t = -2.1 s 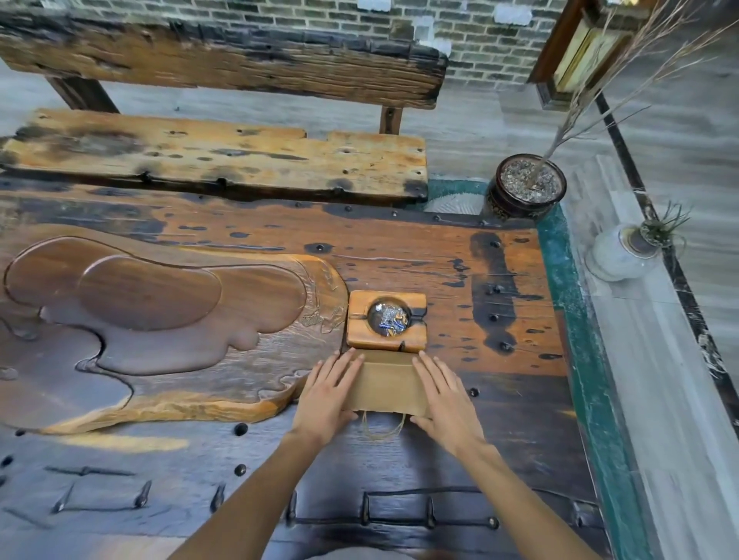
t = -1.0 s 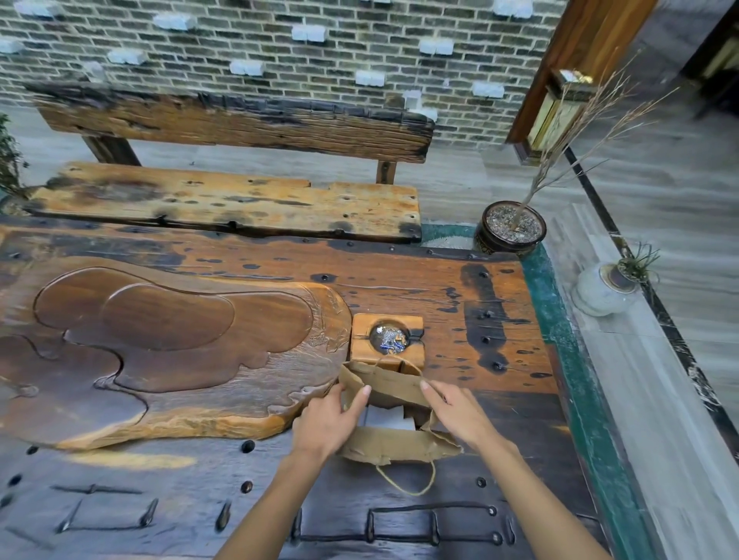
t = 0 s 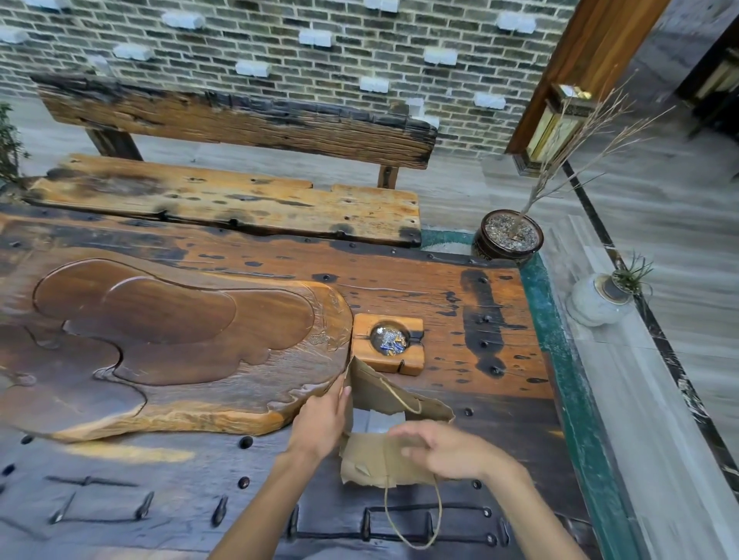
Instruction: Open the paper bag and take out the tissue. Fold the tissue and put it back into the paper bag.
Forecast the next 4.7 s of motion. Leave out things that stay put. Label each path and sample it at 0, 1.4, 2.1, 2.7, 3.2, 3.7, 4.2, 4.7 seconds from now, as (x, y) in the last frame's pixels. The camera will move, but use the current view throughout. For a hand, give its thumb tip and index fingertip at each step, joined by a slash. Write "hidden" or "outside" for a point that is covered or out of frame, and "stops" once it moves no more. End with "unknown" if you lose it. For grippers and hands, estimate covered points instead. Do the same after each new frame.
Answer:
brown paper bag: (390, 427) (409, 423) (417, 431) (414, 436) (417, 435) (417, 433) (418, 459) (422, 468)
white tissue: (376, 423) (376, 423) (387, 432) (381, 428) (383, 425) (404, 444) (436, 476) (443, 467)
left hand: (345, 388)/(346, 376) (359, 397)/(360, 374) (358, 404)/(359, 381) (353, 405)/(357, 385) (357, 404)/(357, 385) (373, 431)/(366, 399) (415, 449)/(415, 373) (430, 394)/(430, 409)
right hand: (404, 448)/(385, 434) (421, 451)/(411, 406) (430, 460)/(421, 439) (422, 459)/(414, 440) (414, 442)/(420, 445) (419, 438)/(424, 444) (433, 430)/(439, 434) (442, 341)/(441, 353)

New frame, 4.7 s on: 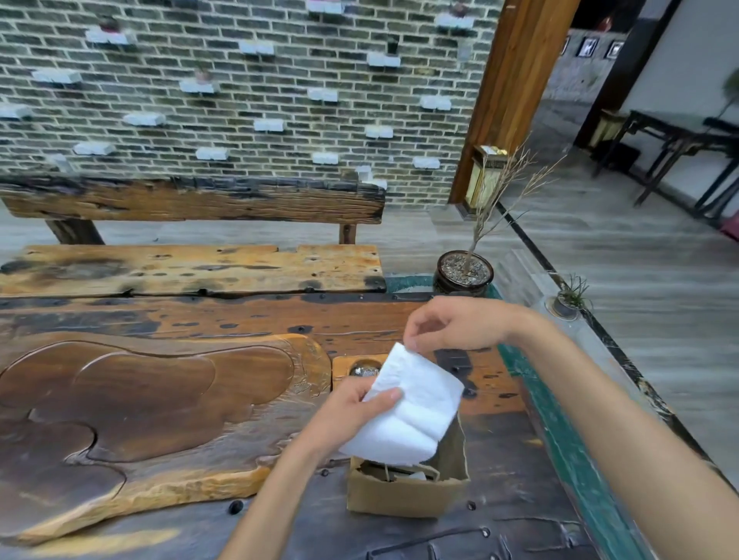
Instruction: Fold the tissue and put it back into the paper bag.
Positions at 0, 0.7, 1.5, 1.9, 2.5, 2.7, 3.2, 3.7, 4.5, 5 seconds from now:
white tissue: (406, 406) (389, 388) (381, 378) (386, 389) (385, 388) (392, 399) (390, 386) (392, 378) (395, 387) (400, 393)
left hand: (402, 392)/(406, 407) (378, 370)/(383, 367) (344, 362)/(355, 353) (338, 373)/(356, 372) (352, 357)/(353, 339) (377, 360)/(379, 360) (381, 356)/(387, 363) (373, 345)/(372, 367) (380, 354)/(386, 368) (387, 350)/(374, 378)
right hand: (404, 344)/(405, 354) (386, 376)/(385, 361) (414, 358)/(406, 348) (423, 363)/(407, 363) (407, 350)/(400, 354) (402, 356)/(398, 359) (400, 351)/(388, 365) (413, 345)/(408, 372) (400, 354)/(392, 367) (402, 361)/(387, 363)

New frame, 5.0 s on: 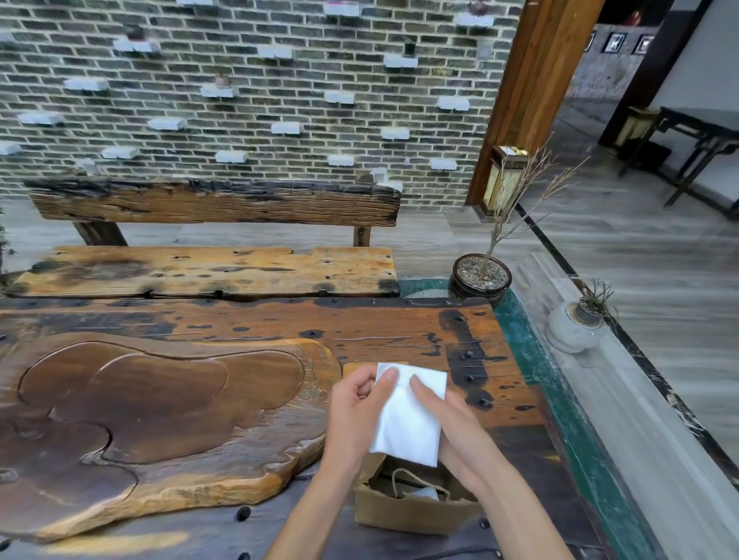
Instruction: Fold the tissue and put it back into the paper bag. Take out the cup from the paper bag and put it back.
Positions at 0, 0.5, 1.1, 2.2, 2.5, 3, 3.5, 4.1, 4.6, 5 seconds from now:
brown paper bag: (416, 485) (416, 485) (418, 477) (409, 475) (407, 473) (408, 468) (410, 468) (411, 468) (418, 466) (421, 464)
white tissue: (409, 413) (468, 419) (483, 462) (393, 446) (383, 435) (379, 442) (380, 435) (391, 458) stops
left hand: (396, 367)/(382, 396) (381, 403)/(392, 415) (402, 454)/(396, 449) (347, 472)/(366, 430) (341, 473)/(364, 425) (340, 468)/(364, 419) (339, 467)/(362, 418) (337, 466)/(361, 417) (342, 467)/(368, 420) (346, 465)/(371, 419)
right hand: (411, 379)/(396, 381) (478, 395)/(461, 400) (488, 441)/(477, 459) (397, 469)/(394, 478) (390, 464)/(384, 467) (382, 473)/(375, 481) (371, 472)/(362, 474) (396, 492)/(379, 496) (421, 492)/(429, 489) (436, 505)/(439, 506)

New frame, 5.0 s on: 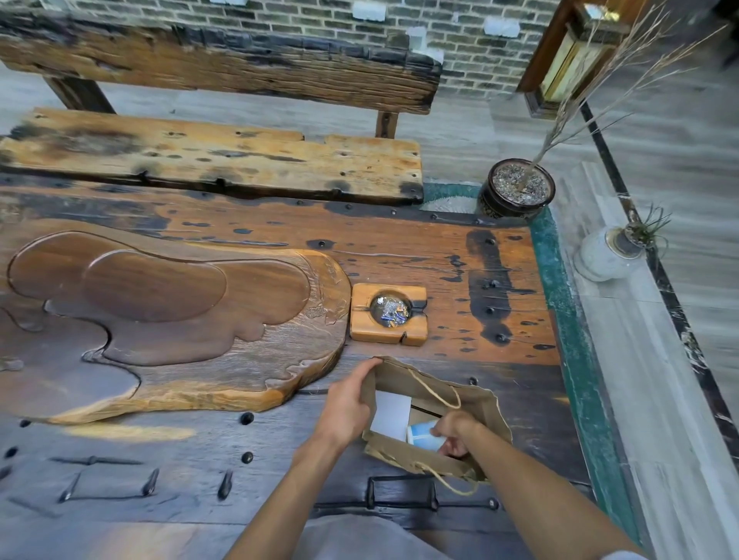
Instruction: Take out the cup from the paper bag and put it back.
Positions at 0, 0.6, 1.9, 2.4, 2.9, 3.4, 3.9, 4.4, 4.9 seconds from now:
brown paper bag: (432, 420) (439, 427) (453, 434) (456, 434) (454, 432) (440, 430) (436, 421) (436, 418) (426, 421)
white and blue paper cup: (427, 435) (420, 422) (444, 431) (447, 431) (449, 431) (437, 434) (437, 434) (437, 434) hidden
left hand: (349, 407)/(380, 359) (355, 411)/(386, 365) (370, 409)/(400, 366) (370, 409)/(399, 368) (372, 416)/(401, 372) (357, 417)/(382, 369) (388, 402)/(387, 352) (365, 354)/(380, 375) (381, 396)/(386, 396)
right hand: (436, 434)/(439, 435) (417, 419)/(430, 427) (458, 441)/(459, 434) (458, 443)/(465, 439) (438, 424)/(463, 423) (460, 436)/(466, 433) (511, 382)/(507, 394) (493, 373)/(472, 398) (473, 407)/(467, 407)

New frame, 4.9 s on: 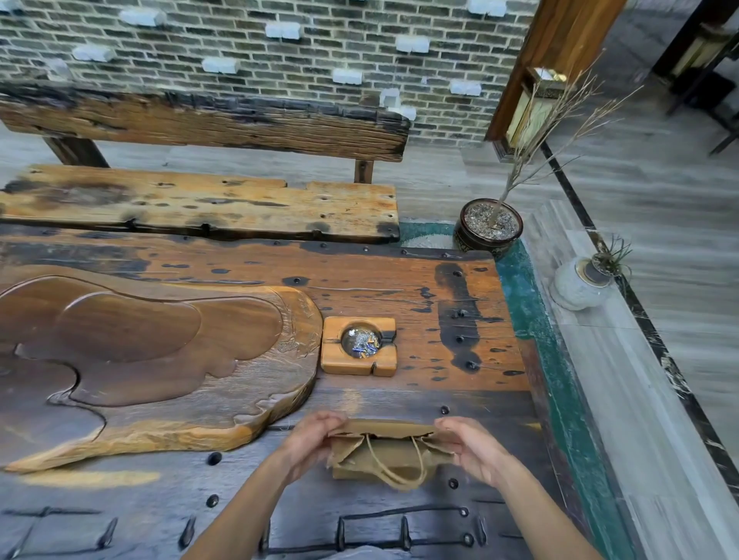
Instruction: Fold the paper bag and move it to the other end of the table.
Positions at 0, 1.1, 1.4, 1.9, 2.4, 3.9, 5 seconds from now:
brown paper bag: (389, 449) (370, 446) (372, 447) (373, 448) (377, 395) (321, 268) hidden
left hand: (344, 425)/(349, 424) (359, 438)/(359, 433) (349, 446)/(348, 441) (333, 444)/(333, 444) (330, 378)/(325, 384) (157, 198)/(166, 206) unknown
right hand: (436, 433)/(432, 434) (376, 438)/(377, 435) (406, 443)/(408, 439) (420, 445)/(426, 443) (429, 373)/(436, 377) (444, 183)/(445, 176) unknown

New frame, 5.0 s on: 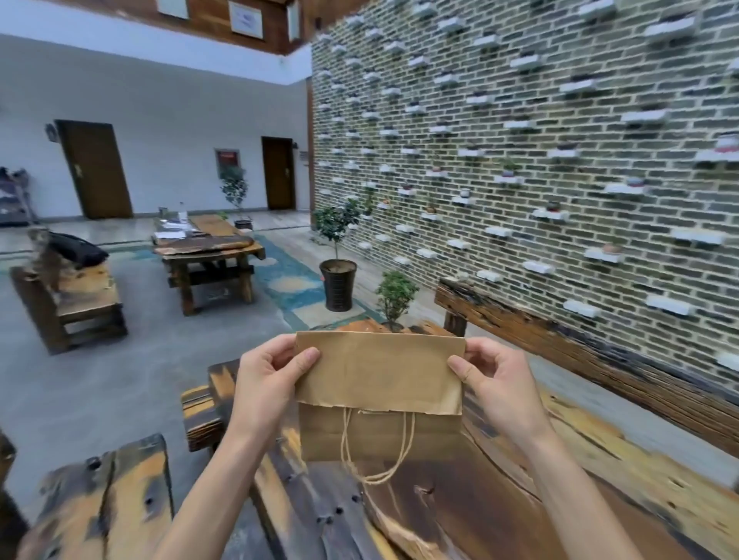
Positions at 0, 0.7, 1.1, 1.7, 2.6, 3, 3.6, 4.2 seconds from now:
brown paper bag: (381, 395) (273, 321) (277, 291) (295, 288) (308, 349) (309, 366) stops
left hand: (315, 352)/(321, 342) (229, 298)/(232, 290) (245, 274)/(248, 269) (282, 274)/(284, 270) (302, 339)/(302, 336) (299, 357)/(300, 353) (306, 362)/(310, 361) (307, 359)/(308, 356)
right hand: (450, 361)/(443, 355) (319, 297)/(313, 292) (314, 277)/(311, 271) (325, 281)/(323, 276) (325, 361)/(327, 354) (321, 382)/(324, 375) (317, 372)/(317, 373) (322, 378)/(323, 379)

